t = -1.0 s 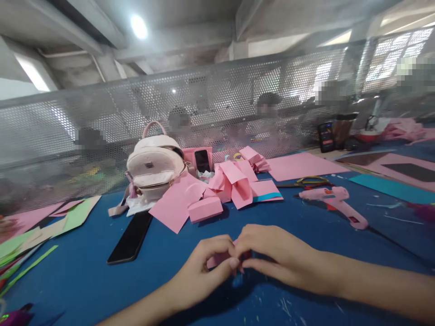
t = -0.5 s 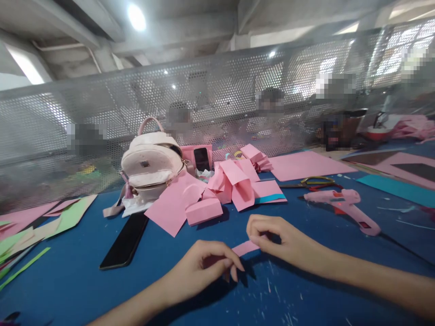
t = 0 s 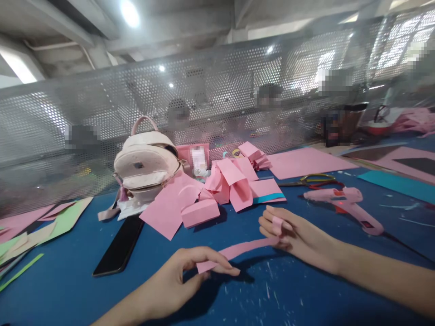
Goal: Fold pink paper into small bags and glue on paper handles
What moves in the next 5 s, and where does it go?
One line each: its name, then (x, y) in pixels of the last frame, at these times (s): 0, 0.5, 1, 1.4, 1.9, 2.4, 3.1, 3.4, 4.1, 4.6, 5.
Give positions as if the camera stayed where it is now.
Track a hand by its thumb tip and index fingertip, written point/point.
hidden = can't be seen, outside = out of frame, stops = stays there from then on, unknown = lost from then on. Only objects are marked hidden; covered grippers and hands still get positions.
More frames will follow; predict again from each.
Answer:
pink paper strip: (243, 247) (251, 262) (243, 257) (236, 253) (238, 255) (239, 261) (235, 251) (237, 250) (239, 257) (238, 257) (237, 252)
left hand: (221, 272)/(236, 271) (238, 272)/(257, 284) (238, 273)/(242, 254) (228, 255)/(232, 251) (228, 251)/(231, 249) (230, 260)/(238, 257) (235, 256)/(233, 255) (236, 255)/(240, 252) (237, 260)/(238, 254) (237, 258)/(236, 256) (237, 250)/(236, 252)
right hand: (265, 208)/(281, 230) (246, 243)/(237, 238) (246, 240)/(239, 242) (247, 239)/(242, 247) (241, 256)/(238, 251) (244, 261)/(243, 261) (246, 247)/(246, 249) (245, 246)/(246, 250) (247, 259)/(247, 264) (244, 262)/(242, 260) (240, 252)/(244, 257)

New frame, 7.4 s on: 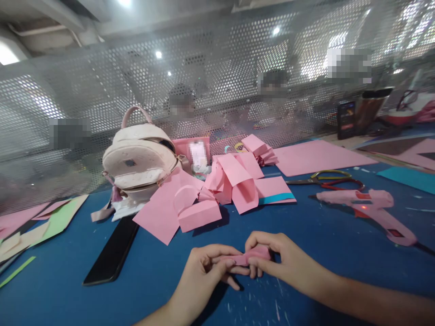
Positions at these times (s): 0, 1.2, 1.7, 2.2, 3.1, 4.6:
pink paper strip: (245, 259) (254, 291) (261, 274) (262, 269) (250, 269) (253, 268)
left hand: (239, 255)/(246, 257) (230, 288)/(251, 287) unknown
right hand: (244, 259)/(250, 261) (266, 281)/(268, 290) (265, 289)/(248, 270) (267, 275)/(260, 267) (259, 269)/(276, 272) (259, 255)/(272, 261)

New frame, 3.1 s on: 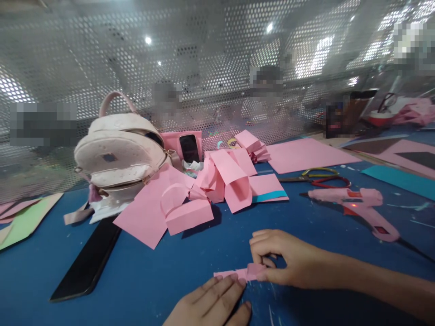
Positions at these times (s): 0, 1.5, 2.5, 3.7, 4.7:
left hand: (241, 317)/(249, 303) (237, 317)/(244, 284) (232, 301)/(243, 285) (239, 312)/(245, 293) unknown
right hand: (252, 273)/(270, 275) (251, 257)/(266, 264) (248, 251)/(265, 264) (244, 266)/(256, 276) (257, 257)/(254, 261)

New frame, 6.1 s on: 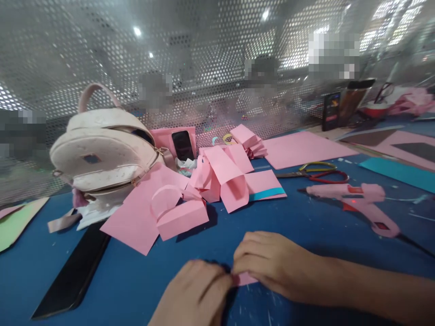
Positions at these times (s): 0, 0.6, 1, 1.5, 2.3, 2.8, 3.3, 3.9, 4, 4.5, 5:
pink paper strip: (243, 279) (242, 291) (240, 290) (242, 288) (243, 287) (234, 285) (229, 282) (230, 282) (238, 280) (244, 282) (243, 281)
left hand: (222, 281)/(234, 276) (236, 290)/(230, 293) (224, 276)/(226, 295) (224, 279)/(227, 292) (224, 277)/(228, 289) (233, 300)/(231, 276) (213, 303)/(225, 298) (216, 302)/(225, 285) (217, 300)/(229, 281) (223, 311)/(237, 293) (224, 319)/(238, 297)
right hand: (248, 274)/(236, 276) (249, 283)/(246, 287) (250, 281)/(244, 285) (252, 285)/(241, 285) (247, 287)/(239, 287) (248, 287)/(245, 291) (247, 279)/(240, 286) (249, 277)/(238, 285) (252, 278)/(237, 280) (250, 277)/(256, 280) (248, 265)/(258, 277)

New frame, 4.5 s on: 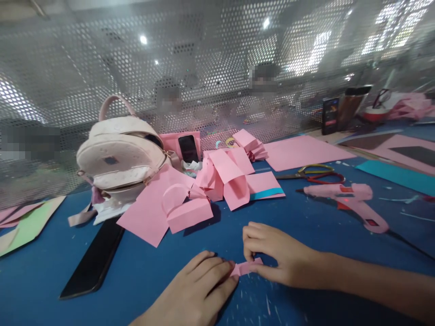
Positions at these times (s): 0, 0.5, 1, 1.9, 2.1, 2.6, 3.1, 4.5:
right hand: (250, 265)/(255, 267) (248, 254)/(257, 265) (245, 252)/(255, 263) (238, 256)/(249, 264) (237, 256)/(247, 263) (237, 259)/(248, 265) (236, 257)/(245, 265) (273, 273)/(264, 272)

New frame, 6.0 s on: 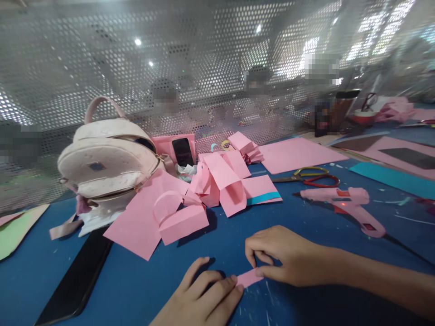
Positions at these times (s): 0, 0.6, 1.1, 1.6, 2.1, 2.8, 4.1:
pink paper strip: (247, 279) (247, 279) (248, 279) (248, 279) (248, 279) (240, 284) (242, 285)
left hand: (234, 305)/(244, 287) (232, 306)/(244, 288) (233, 306)/(244, 288) (235, 304)/(245, 288) (233, 308)/(244, 287) (220, 309)/(237, 297) (217, 319)/(236, 303)
right hand: (263, 271)/(258, 269) (262, 269)/(257, 269) (261, 267)/(257, 270) (263, 276)/(261, 281) (276, 292)/(278, 290) (249, 295)/(239, 286) (254, 281)/(239, 274)

